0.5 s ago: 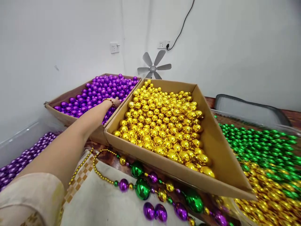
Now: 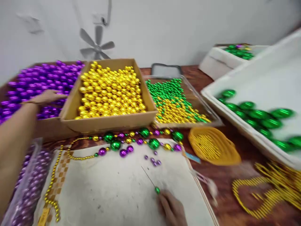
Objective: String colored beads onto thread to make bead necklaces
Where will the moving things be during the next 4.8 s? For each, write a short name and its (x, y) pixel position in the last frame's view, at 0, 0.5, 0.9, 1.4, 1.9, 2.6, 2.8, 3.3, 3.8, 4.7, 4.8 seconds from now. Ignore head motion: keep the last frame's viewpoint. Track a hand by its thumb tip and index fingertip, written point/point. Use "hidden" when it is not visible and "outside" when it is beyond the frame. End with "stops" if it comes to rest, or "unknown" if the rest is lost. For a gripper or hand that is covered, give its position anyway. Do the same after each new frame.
long thin beading needle: (149, 178) (157, 178) (168, 185) (185, 196) (185, 181) (166, 199) (160, 204) (162, 198) (156, 202) (151, 203) (152, 202)
small green bead: (158, 190) (161, 189) (195, 207) (194, 217) (189, 200) (174, 223) outside (170, 222) outside outside (161, 225)
large purple bead: hidden (102, 139) (150, 170) (152, 170) (160, 183) (156, 193) (152, 192) (148, 190) (147, 189) (145, 191) (148, 192)
large purple bead: hidden (101, 116) (144, 158) (147, 155) stops
right hand: (159, 193)/(158, 202) (165, 195)/(162, 200) (199, 216)/(193, 218) (200, 225)/(192, 224) (193, 213)/(188, 209) outside outside outside outside outside outside

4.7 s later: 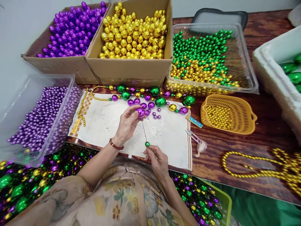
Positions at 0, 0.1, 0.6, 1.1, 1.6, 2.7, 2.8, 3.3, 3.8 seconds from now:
long thin beading needle: (144, 132) (145, 132) (149, 133) (152, 131) (169, 127) (179, 130) (180, 130) (167, 122) (160, 125)
small green bead: (147, 144) (148, 144) (149, 140) (151, 134) (169, 142) (176, 145) (177, 145) (175, 145) (169, 147)
large purple bead: (141, 113) (142, 113) (149, 122) (151, 126) (168, 136) (177, 139) (178, 138) (171, 135) (165, 137)
small gold bead: hidden hidden hidden hidden hidden hidden hidden (164, 105) (157, 108)
left hand: (139, 111)/(139, 107) (140, 113)/(141, 108) (148, 126)/(148, 116) (153, 126)/(153, 120) (160, 115)/(162, 114) (210, 70)/(216, 65) (214, 65)/(219, 67) (165, 102)/(167, 101) (157, 107)/(156, 105)
right hand: (148, 149)/(146, 150) (148, 149)/(146, 149) (149, 145)/(146, 145) (152, 140)/(150, 139) (169, 144)/(167, 145) (175, 148)/(174, 149) (175, 147)/(174, 149) (177, 149)/(175, 153) (172, 151)/(170, 156)

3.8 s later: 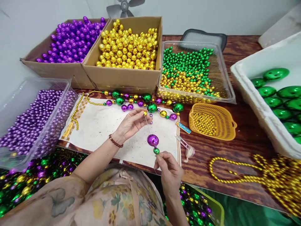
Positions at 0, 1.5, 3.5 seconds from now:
small green bead: (156, 151) (141, 144) hidden
small gold bead: (145, 114) (153, 134) (103, 131)
left hand: (145, 112)/(145, 110) (157, 130)/(157, 134) (107, 132)/(108, 128)
right hand: (158, 155)/(157, 160) (160, 140)/(158, 138) outside

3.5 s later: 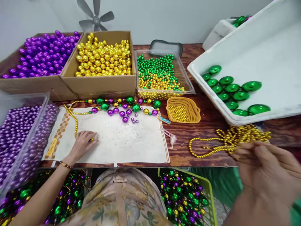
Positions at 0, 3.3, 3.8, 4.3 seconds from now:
jumbo shiny green bead: hidden (233, 81) (237, 81) (260, 76)
left hand: (96, 139)/(98, 134) (237, 85)/(230, 78) (241, 85)/(236, 80) (269, 81)/(255, 78)

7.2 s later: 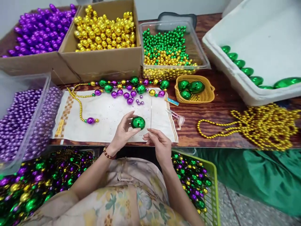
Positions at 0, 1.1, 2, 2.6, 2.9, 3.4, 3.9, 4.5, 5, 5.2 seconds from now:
long thin beading needle: (151, 116) (139, 122) (137, 136) (133, 137) (134, 135) (136, 139) (130, 137) (136, 136) (132, 137) (131, 136)
jumbo shiny green bead: (138, 123) (133, 128) (124, 122) (121, 119) (123, 121) (127, 130) (120, 126) (127, 129) (119, 126) (120, 126)
left hand: (141, 129)/(135, 112) (131, 126)/(132, 120) (126, 126)/(123, 114) (118, 119)/(119, 111) (122, 122)/(122, 112) (127, 135)/(124, 120) (121, 128)/(118, 116) (130, 136)/(124, 119) (120, 129)/(117, 116) (121, 129)/(119, 116)
right hand: (149, 133)/(148, 130) (142, 139)/(139, 136) (143, 155)/(139, 152) (140, 154)/(136, 152) (138, 151)/(135, 149) (137, 148)/(133, 146) (135, 146)/(131, 147) (137, 143)/(133, 141) (135, 147)/(131, 147) (133, 146)/(129, 146)

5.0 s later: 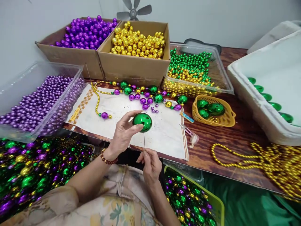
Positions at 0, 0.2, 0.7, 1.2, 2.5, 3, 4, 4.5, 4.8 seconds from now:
long thin beading needle: (144, 140) (143, 139) (143, 140) (141, 138) (140, 139) (144, 142) (144, 138) (147, 137) (150, 138)
jumbo shiny green bead: (142, 122) (143, 123) (141, 123) (139, 118) (140, 121) (145, 125) (145, 122) (149, 120) (155, 120)
left hand: (144, 125)/(141, 113) (144, 125)/(142, 114) (143, 124)/(140, 113) (140, 119)/(139, 109) (143, 126)/(139, 113) (148, 129)/(144, 115) (145, 124)/(145, 113) (149, 124)/(150, 112) (153, 120)/(155, 110)
right hand: (145, 151)/(141, 150) (144, 148)/(139, 148) (143, 149)/(139, 149) (141, 154)/(138, 151) (141, 154)/(137, 151) (143, 154)/(139, 151) (145, 148)/(141, 147) (147, 147)/(143, 145) (150, 147)/(146, 144)

